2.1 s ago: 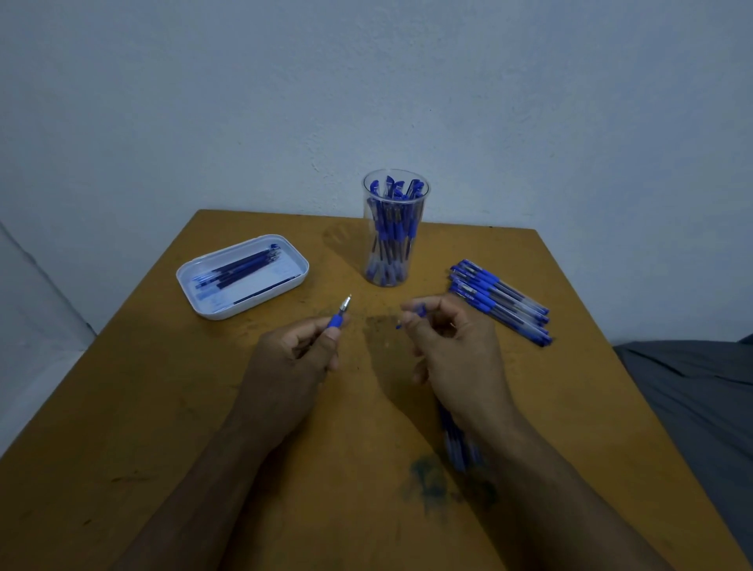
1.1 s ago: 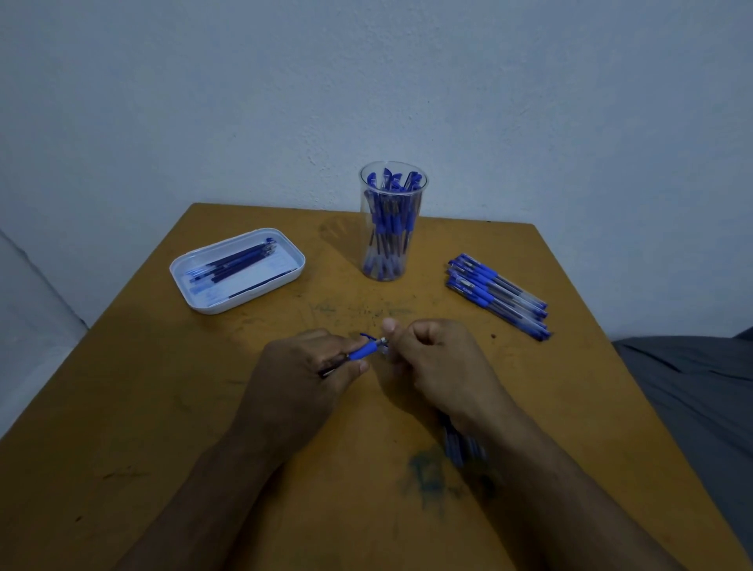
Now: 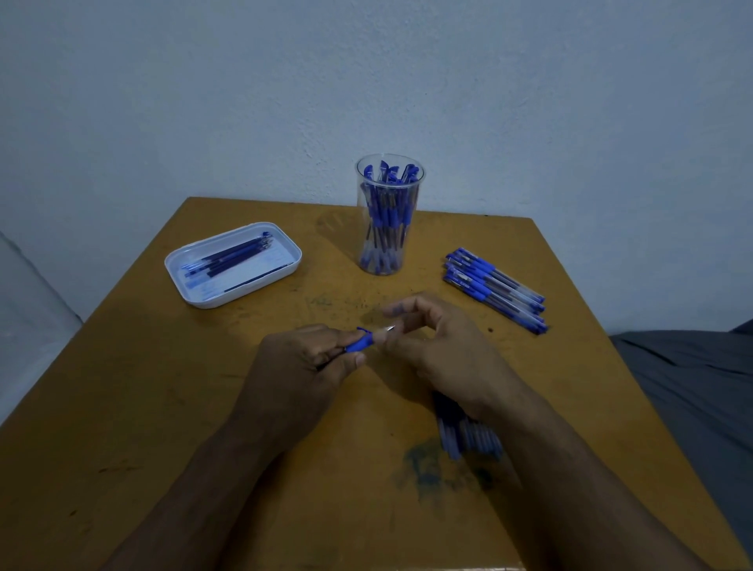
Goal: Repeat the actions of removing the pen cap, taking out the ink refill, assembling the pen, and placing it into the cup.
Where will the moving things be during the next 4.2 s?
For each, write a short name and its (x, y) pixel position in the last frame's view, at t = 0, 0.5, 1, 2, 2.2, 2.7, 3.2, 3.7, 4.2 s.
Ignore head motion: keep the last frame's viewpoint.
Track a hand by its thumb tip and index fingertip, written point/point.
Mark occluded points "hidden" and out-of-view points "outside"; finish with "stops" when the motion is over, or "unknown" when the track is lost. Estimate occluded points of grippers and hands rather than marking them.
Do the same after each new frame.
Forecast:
blue-grip pen barrel: (356, 345) (358, 342) (355, 340) (347, 328) (350, 327) (361, 333) (357, 338) (359, 341) (361, 343)
silver pen tip cone: (386, 331) (384, 329) (395, 315) hidden hidden (374, 364) stops
blue ink refill: hidden hidden (382, 324) (371, 309) (373, 307) (392, 305) (412, 365) (417, 423) (413, 396)
left hand: (361, 355)/(368, 327) (360, 352)/(365, 324) (358, 351)/(359, 322) (350, 340)/(351, 320) (353, 341)/(349, 337) (348, 345)/(361, 339) (345, 348)/(355, 342) (347, 351)/(358, 346) (349, 350)/(358, 348)
right hand: (379, 329)/(382, 320) (384, 315)/(386, 335) (394, 314)/(391, 318) (370, 357)/(373, 346) (369, 361)/(377, 349) (405, 291)/(392, 293) (418, 324)/(416, 316) (396, 345)/(390, 344) (393, 384)/(393, 353)

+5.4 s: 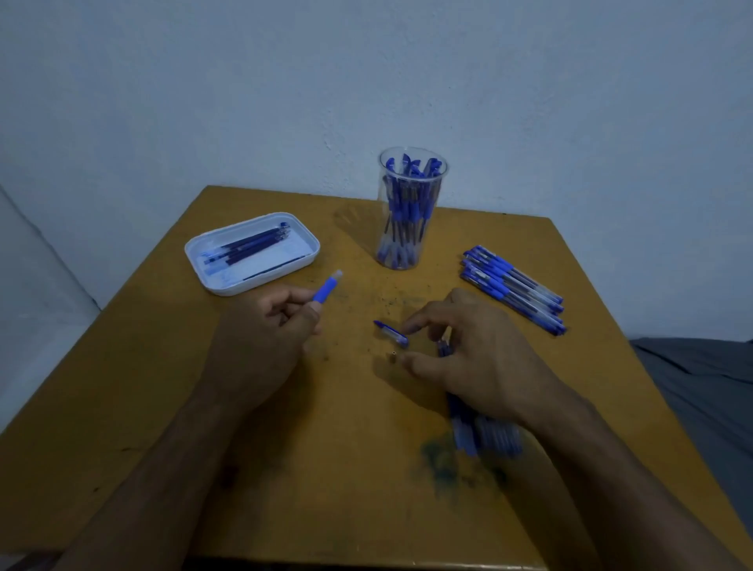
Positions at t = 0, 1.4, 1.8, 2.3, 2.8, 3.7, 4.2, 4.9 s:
blue-grip pen barrel: (325, 290) (150, 253) (234, 263) (367, 310) (388, 321) (390, 322) (373, 305) (388, 325)
silver pen tip cone: (392, 358) (392, 358) (392, 358) (392, 358) (392, 358) (392, 358) (407, 335) (431, 299)
blue ink refill: (271, 268) (256, 276) (299, 277) (443, 269) (481, 271) (452, 283) (392, 283) (414, 307)
left hand: (316, 299)/(322, 297) (139, 261)/(149, 261) (225, 274)/(232, 271) (358, 320)/(369, 315) (375, 333)/(388, 325) (376, 333)/(389, 324) (357, 317)/(369, 310) (372, 335)/(385, 323)
right hand: (399, 355)/(398, 327) (254, 270)/(246, 267) (281, 257)/(268, 265) (427, 289)/(417, 296) (461, 275)/(451, 283) (444, 277)/(434, 294) (394, 344)/(390, 339) (436, 300)/(429, 294)

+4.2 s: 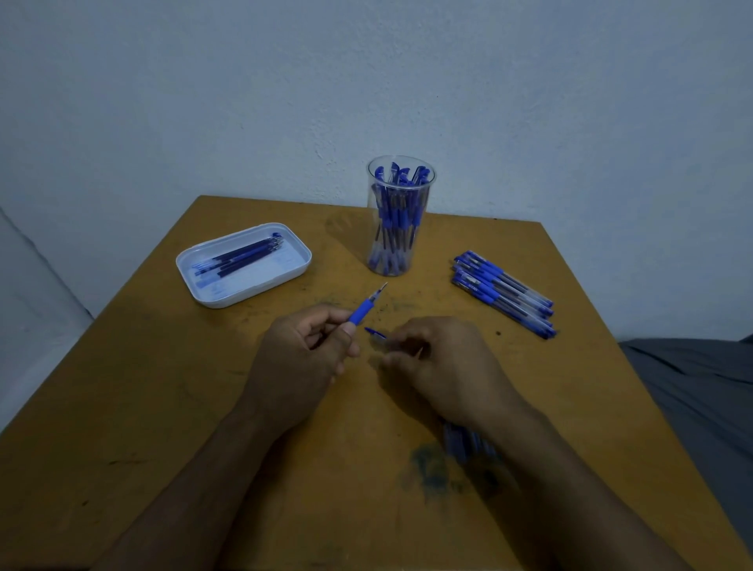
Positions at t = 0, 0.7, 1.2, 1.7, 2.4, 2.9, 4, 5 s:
blue-grip pen barrel: (361, 312) (377, 332) (379, 337) (380, 336) (382, 337) (358, 309) (378, 317) (384, 324)
blue pen cap: (376, 334) (376, 334) (376, 334) (376, 334) (376, 334) (376, 334) (420, 288) (412, 307)
silver pen tip cone: (396, 342) (419, 305) (401, 324) (404, 324) (403, 328) (379, 290) (404, 300) hidden
blue ink refill: (380, 290) (402, 313) hidden hidden hidden hidden hidden hidden
left hand: (346, 324)/(357, 317) (361, 342)/(373, 330) (366, 348)/(378, 331) (367, 348)/(378, 330) (369, 348)/(380, 332) (348, 324)/(353, 306) (366, 335)/(372, 306) (369, 337)/(378, 315)
right hand: (383, 351)/(380, 345) (423, 306)/(417, 300) (410, 318)/(406, 323) (411, 305)/(415, 338) (403, 318)/(406, 329) (387, 325)/(399, 301) (432, 287)/(436, 280) (412, 306)/(421, 300)

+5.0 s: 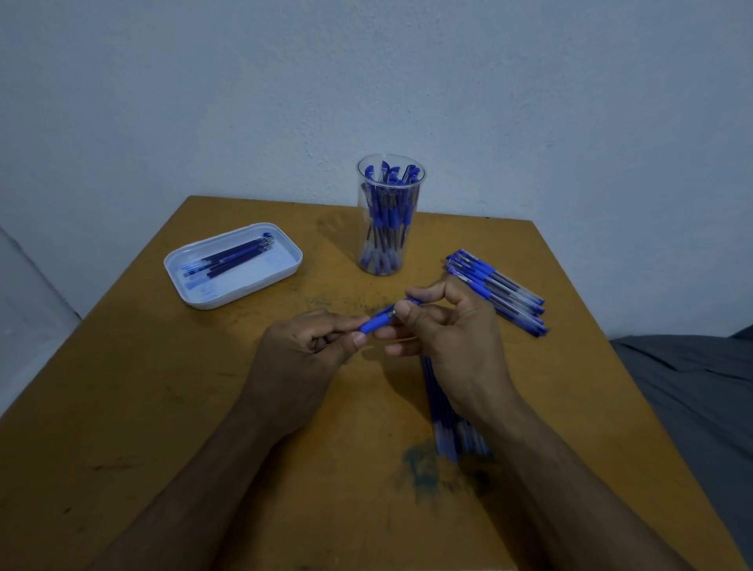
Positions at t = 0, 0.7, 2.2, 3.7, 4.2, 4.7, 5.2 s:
blue-grip pen barrel: (374, 324) (431, 226) hidden hidden hidden hidden hidden
blue pen cap: (402, 306) (471, 170) hidden hidden hidden hidden hidden
blue-grip pen barrel: hidden hidden hidden (386, 363) (362, 339) (362, 343) (363, 345)
blue pen cap: hidden hidden hidden (393, 301) (385, 316) (388, 325) (399, 305)
left hand: (359, 337)/(368, 314) (358, 321)/(352, 285) (355, 318)/(351, 288) (361, 315)/(372, 308) (365, 338)/(372, 348) (361, 341)/(376, 356) (362, 341)/(382, 344)
right hand: (402, 305)/(411, 299) (446, 194)/(466, 161) (474, 279)/(474, 280) (380, 307)/(379, 305) (373, 319)/(367, 329) (381, 321)/(374, 329) (396, 300)/(391, 312)

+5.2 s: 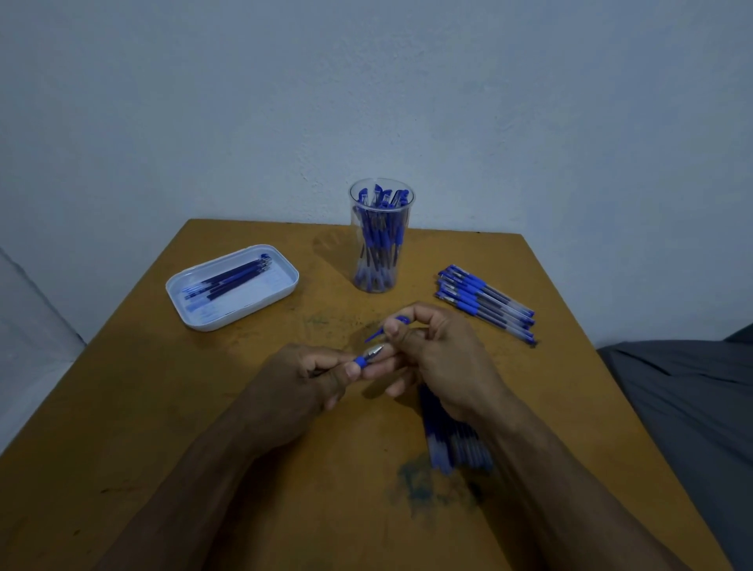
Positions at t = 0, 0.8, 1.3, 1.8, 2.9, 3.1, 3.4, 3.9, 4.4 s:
blue-grip pen barrel: (358, 364) (327, 342) (355, 353) (357, 358) (355, 352) (354, 352) (353, 348) (338, 337) (338, 340)
blue pen cap: (388, 327) (354, 356) (365, 363) stops
silver pen tip cone: (375, 352) (344, 325) (375, 341) (378, 346) (374, 339) (374, 337) (393, 316) hidden hidden
blue ink refill: hidden hidden hidden hidden hidden hidden (376, 332) (358, 320) (359, 323)
left hand: (357, 360)/(376, 362) (332, 341)/(335, 347) (355, 364)/(362, 337) (351, 365)/(360, 349) (352, 363)/(358, 345) (352, 362)/(358, 345) (348, 358)/(353, 343) (335, 345)/(336, 333) (334, 348)/(337, 336)
right hand: (388, 319)/(384, 331) (360, 354)/(350, 329) (382, 321)/(385, 355) (383, 341)/(378, 344) (380, 330)/(381, 339) (376, 336)/(373, 323) (395, 316)/(390, 315) (355, 370)/(355, 366) (353, 376)/(351, 366)

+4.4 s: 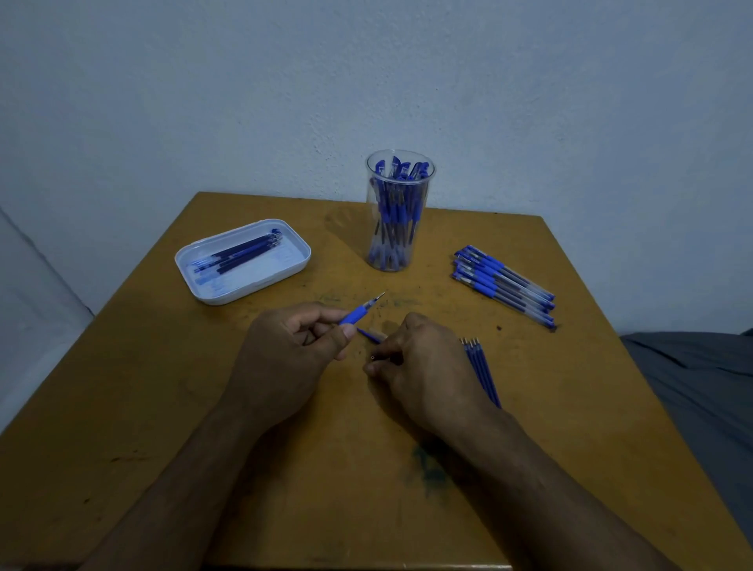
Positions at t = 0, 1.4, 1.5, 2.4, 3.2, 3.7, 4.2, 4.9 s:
blue-grip pen barrel: (353, 317) (362, 326) (365, 328) (368, 329) (364, 325) (196, 263) (131, 260) (160, 260)
blue ink refill: (375, 300) (415, 390) (416, 389) (431, 387) hidden hidden hidden hidden
left hand: (348, 325)/(351, 312) (358, 333)/(362, 330) (359, 336)/(363, 332) (363, 337)/(367, 332) (360, 331)/(361, 328) (192, 266)/(195, 269) (125, 265)/(133, 270) (151, 264)/(159, 265)
right hand: (367, 355)/(365, 344) (402, 338)/(411, 309) (404, 339)/(405, 320) (406, 382)/(412, 352) (407, 379)/(413, 349) (273, 274)/(264, 261) (251, 279)/(239, 279) (249, 271)/(241, 265)

